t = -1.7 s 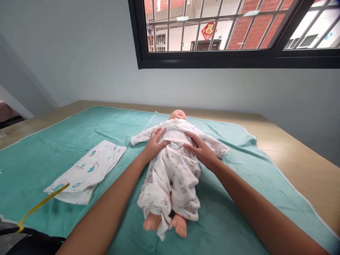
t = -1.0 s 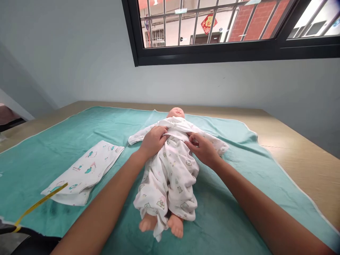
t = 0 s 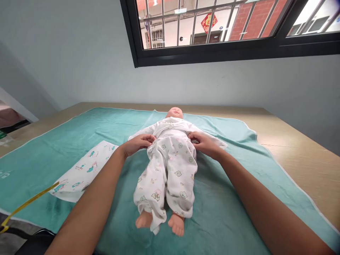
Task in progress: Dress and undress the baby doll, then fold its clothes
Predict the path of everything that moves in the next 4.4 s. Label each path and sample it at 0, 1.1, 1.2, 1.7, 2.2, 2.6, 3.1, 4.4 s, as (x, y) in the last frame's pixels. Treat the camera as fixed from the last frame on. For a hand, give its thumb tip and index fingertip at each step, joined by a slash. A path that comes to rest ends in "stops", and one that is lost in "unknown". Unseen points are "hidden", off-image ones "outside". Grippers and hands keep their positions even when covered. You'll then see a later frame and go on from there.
white printed baby pants: (168, 172) (171, 164) (173, 163) (173, 167) stops
white printed baby shirt: (174, 125) (174, 125) (174, 125) (174, 125) (174, 125) (174, 125) (165, 123) (173, 124)
left hand: (154, 146)/(156, 145) (159, 135)/(153, 135) (160, 135)/(155, 135) (165, 147)/(160, 136) (159, 139)/(154, 141) (160, 140)/(156, 138) (159, 139)/(159, 136) (165, 127)/(164, 124)
right hand: (188, 145)/(188, 143) (187, 135)/(192, 140) (187, 135)/(191, 139) (185, 148)/(185, 138) (186, 142)/(184, 139) (188, 142)/(187, 140) (173, 135)/(176, 135) (185, 127)/(188, 128)

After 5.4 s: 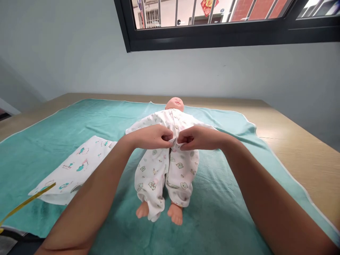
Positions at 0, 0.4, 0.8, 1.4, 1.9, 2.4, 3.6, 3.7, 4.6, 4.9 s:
white printed baby shirt: (173, 123) (176, 121) (176, 121) (183, 125) (186, 127) (183, 128) (180, 127) (179, 128) (170, 127) (169, 126)
left hand: (174, 147)/(163, 147) (176, 125)/(176, 121) (171, 117)/(173, 116) (185, 125)/(187, 125) (185, 126)/(184, 129) (185, 129)/(186, 133) (175, 126)/(186, 119) (172, 129)/(180, 123) (161, 145)/(163, 138) (154, 139)/(157, 140)
right hand: (184, 148)/(187, 148) (184, 123)/(188, 126) (185, 133)/(192, 130) (193, 146)/(192, 142) (198, 150)/(193, 153) (198, 161)/(207, 162) (194, 159)/(202, 163) (193, 153)/(196, 155) (181, 151)/(176, 145) (186, 149)/(180, 148)

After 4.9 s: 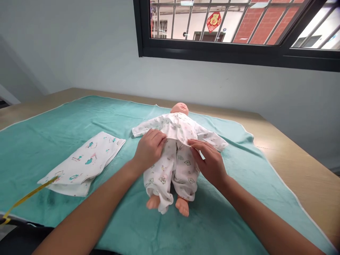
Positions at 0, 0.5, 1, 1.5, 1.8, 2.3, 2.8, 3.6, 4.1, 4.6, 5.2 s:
white printed baby pants: (172, 169) (172, 169) (174, 172) (174, 179) (174, 176) (174, 181) (176, 175) (177, 179) (174, 175) (172, 180) (173, 181)
left hand: (165, 139)/(167, 140) (149, 182)/(154, 183) (147, 183)/(155, 182) (139, 200)/(143, 190) (148, 194)/(152, 174) (133, 209)/(144, 196) (160, 208)/(169, 183) (154, 204)/(160, 203) (139, 194)/(150, 185) outside/(142, 252) (177, 201)/(180, 184)
right hand: (194, 150)/(189, 149) (199, 188)/(200, 189) (199, 203)/(201, 210) (209, 233)/(225, 247) (184, 215)/(187, 215) (194, 232)/(185, 234) (184, 226)/(177, 214) (184, 239)/(181, 244) (175, 236)/(170, 229) (177, 228)/(173, 228) (177, 150)/(169, 143)

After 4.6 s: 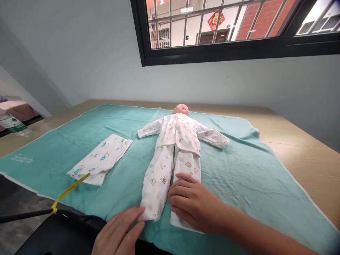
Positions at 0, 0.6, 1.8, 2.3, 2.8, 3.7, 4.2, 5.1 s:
left hand: (128, 229)/(144, 225) (171, 186)/(177, 173) (157, 124)/(158, 121) (171, 182)/(179, 168) (141, 165)/(150, 168) (162, 140)/(161, 142) (162, 140)/(161, 142) (157, 138)/(161, 140)
right hand: (173, 210)/(171, 210) (175, 146)/(169, 140) (214, 135)/(208, 127) (175, 188)/(172, 193) (205, 181)/(196, 183) (210, 156)/(206, 157) (209, 158)/(204, 160) (206, 161)/(201, 163)

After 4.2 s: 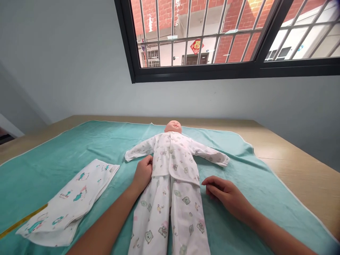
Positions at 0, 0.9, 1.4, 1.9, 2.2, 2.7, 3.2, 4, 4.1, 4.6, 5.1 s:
folded white cloth with teal prints: (73, 200) (73, 200) (73, 200) (79, 196) (80, 197) (79, 196) (64, 196) (327, 200) outside outside (273, 189)
left hand: (153, 164)/(153, 168) (147, 163)/(152, 164) (57, 190)/(64, 183) (45, 204)/(52, 213) (50, 206)/(55, 206) (57, 206)/(50, 222) (36, 210)/(36, 211) outside/(290, 136) (327, 172)/(294, 153) (331, 221)/(331, 208) (251, 209)/(268, 213)
right hand: (208, 185)/(203, 188) (206, 190)/(200, 191) (202, 178)/(200, 182) (93, 155)/(99, 157) (81, 165)/(97, 166) (87, 167)/(94, 165) (77, 154)/(82, 152) outside/(307, 185) outside outside outside

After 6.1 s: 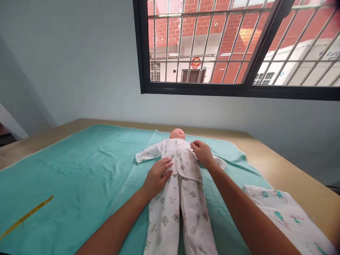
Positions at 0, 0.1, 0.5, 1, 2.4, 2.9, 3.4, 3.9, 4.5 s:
white printed baby shirt: (179, 156) (179, 157) (177, 163) (174, 164) (179, 164) stops
left hand: (171, 171)/(175, 166) (166, 162)/(169, 163) (176, 133)/(179, 132) (173, 139)/(176, 137) (183, 141)/(183, 139) (180, 139)/(180, 138) (176, 144)/(178, 144) (179, 145)/(179, 147) (179, 147)/(178, 148)
right hand: (192, 144)/(191, 148) (185, 136)/(183, 140) (177, 136)/(178, 140) (176, 141)/(174, 139) (183, 140)/(183, 140) (181, 141)/(182, 140) (187, 139)/(190, 142) unknown

